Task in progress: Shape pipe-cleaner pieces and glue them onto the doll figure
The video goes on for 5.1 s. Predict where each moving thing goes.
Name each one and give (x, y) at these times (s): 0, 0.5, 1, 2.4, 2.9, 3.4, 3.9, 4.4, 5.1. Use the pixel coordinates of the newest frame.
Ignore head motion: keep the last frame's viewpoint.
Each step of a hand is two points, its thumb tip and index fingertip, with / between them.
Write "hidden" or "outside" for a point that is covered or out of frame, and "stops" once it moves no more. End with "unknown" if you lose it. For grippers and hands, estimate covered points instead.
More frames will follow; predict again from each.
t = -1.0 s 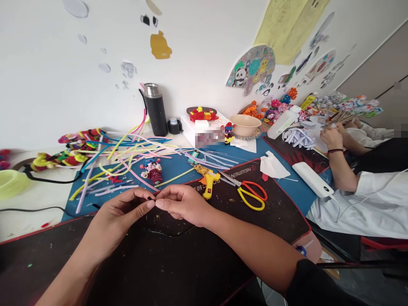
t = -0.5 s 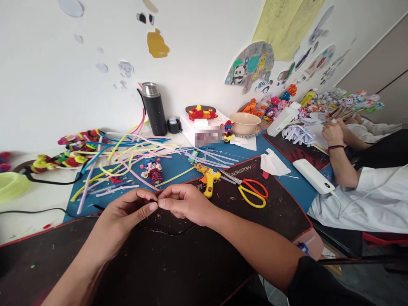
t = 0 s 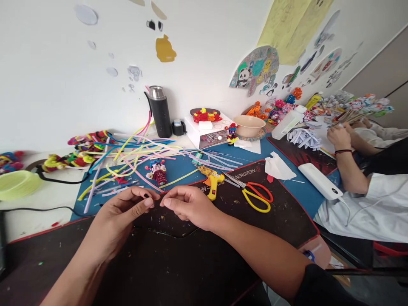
yellow hot glue gun: (213, 178) (213, 178) (213, 178) (213, 178) (214, 178) (214, 176) (216, 177) (207, 187) (189, 174)
small black pipe-cleaner piece: (147, 196) (146, 194) (149, 193) (146, 191) (149, 192) (152, 194) (175, 194) (202, 194) (191, 204)
left hand: (155, 198)/(151, 199) (154, 197)/(148, 196) (153, 197)/(149, 195) (150, 195)/(144, 193) (155, 201)/(148, 193) (156, 199)/(151, 194) unknown
right hand: (156, 206)/(164, 205) (158, 201)/(163, 204) (157, 201)/(164, 203) (190, 195)/(194, 196) (204, 197)/(206, 188) (211, 189)/(213, 187) (215, 188)/(215, 187) (209, 192)/(203, 197) (189, 195)/(191, 195)

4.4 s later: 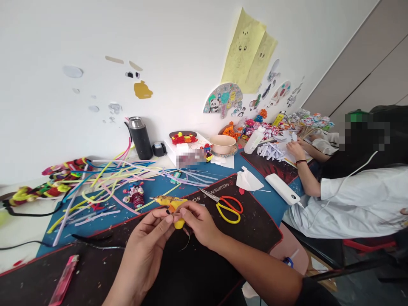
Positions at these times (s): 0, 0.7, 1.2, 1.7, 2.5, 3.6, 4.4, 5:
yellow hot glue gun: (175, 206) (157, 196) (147, 202) (159, 185) (153, 196) (150, 205) stops
small black pipe-cleaner piece: (168, 212) (156, 223) (153, 233) (112, 231) (109, 210) (115, 212) stops
left hand: (172, 213)/(168, 214) (160, 226)/(157, 225) (154, 236)/(153, 235) (121, 232)/(110, 231) (114, 211)/(107, 210) (117, 214)/(109, 213) stops
right hand: (178, 210)/(176, 215) (158, 215)/(165, 215) (149, 222)/(149, 221) (153, 192)/(151, 202) (148, 202)/(146, 214) (142, 216)/(152, 226) (140, 217)/(152, 227) (140, 217)/(154, 229)

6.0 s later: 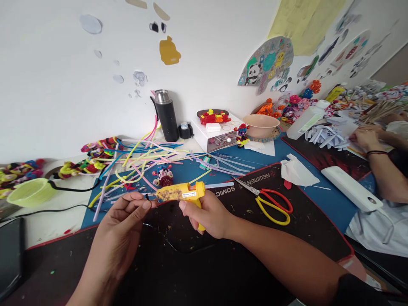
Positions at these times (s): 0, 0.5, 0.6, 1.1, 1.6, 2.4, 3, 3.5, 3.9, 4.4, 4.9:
yellow hot glue gun: (186, 194) (185, 195) (185, 194) (185, 195) (187, 192) (199, 178) (218, 195) (211, 198) (209, 200) (207, 198) (207, 198)
small black pipe-cleaner piece: (147, 196) (146, 196) (146, 196) (146, 197) (146, 196) (86, 191) (127, 194) (132, 194) (137, 195) (138, 198) (140, 199)
left hand: (149, 201)/(140, 195) (148, 202)/(140, 195) (148, 201)/(140, 195) (150, 201)/(141, 196) (149, 201)/(141, 196) (100, 188)/(83, 195) (136, 197)/(122, 194) (140, 197)/(127, 194) (143, 199)/(130, 195) (141, 203)/(134, 195) (141, 204)/(137, 196)
right hand: (174, 204)/(188, 219) (174, 206)/(188, 220) (174, 206)/(188, 220) (174, 206)/(188, 220) (175, 204)/(186, 216) (185, 183)/(185, 197) (210, 189)/(203, 202) (208, 188)/(209, 210) (216, 204)/(227, 218) (182, 209)/(184, 208) (174, 204)/(177, 203)

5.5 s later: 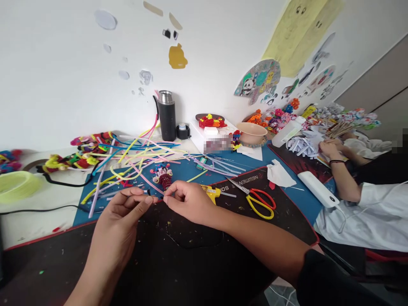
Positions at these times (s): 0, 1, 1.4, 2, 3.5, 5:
small black pipe-cleaner piece: (149, 192) (152, 194) (153, 194) (154, 194) (155, 194) (159, 197)
small black pipe-cleaner piece: (163, 197) (156, 193) (156, 194) (157, 194) (158, 194) (162, 196)
left hand: (154, 195)/(142, 191) (157, 196)/(143, 191) (158, 196)/(144, 192) (158, 195)/(145, 191) (160, 196)/(145, 193) (165, 198)/(151, 194)
right hand: (165, 200)/(166, 200) (149, 192)/(161, 194) (149, 194)/(161, 196) (149, 195)/(161, 197) (150, 196)/(160, 197) (154, 194)/(164, 195)

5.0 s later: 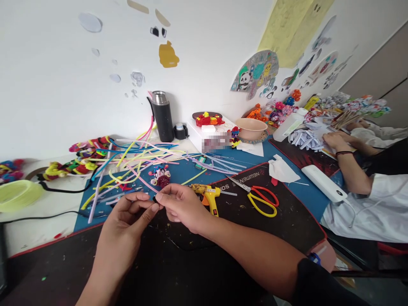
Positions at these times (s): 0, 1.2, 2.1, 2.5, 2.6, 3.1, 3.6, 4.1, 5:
right hand: (148, 197)/(160, 198) (149, 197)/(160, 198) (146, 203)/(157, 200) (146, 204)/(157, 201) (146, 204)/(157, 201) (148, 203)/(158, 201) (147, 205)/(158, 203) (144, 203)/(157, 206) (142, 204)/(158, 206)

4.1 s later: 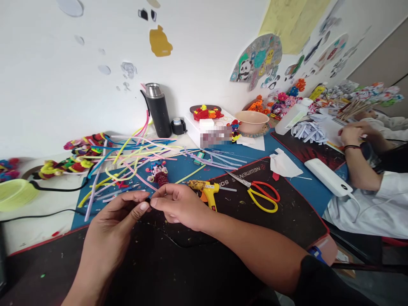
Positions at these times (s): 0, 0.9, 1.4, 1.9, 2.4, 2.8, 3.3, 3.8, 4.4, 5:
left hand: (150, 200)/(144, 194) (151, 200)/(145, 197) (153, 199)/(145, 198) (155, 200)/(144, 197) (155, 200)/(143, 197) (154, 200)/(143, 197) (155, 199)/(144, 197) (155, 199)/(144, 197) (152, 199)/(143, 195) (155, 199)/(153, 206)

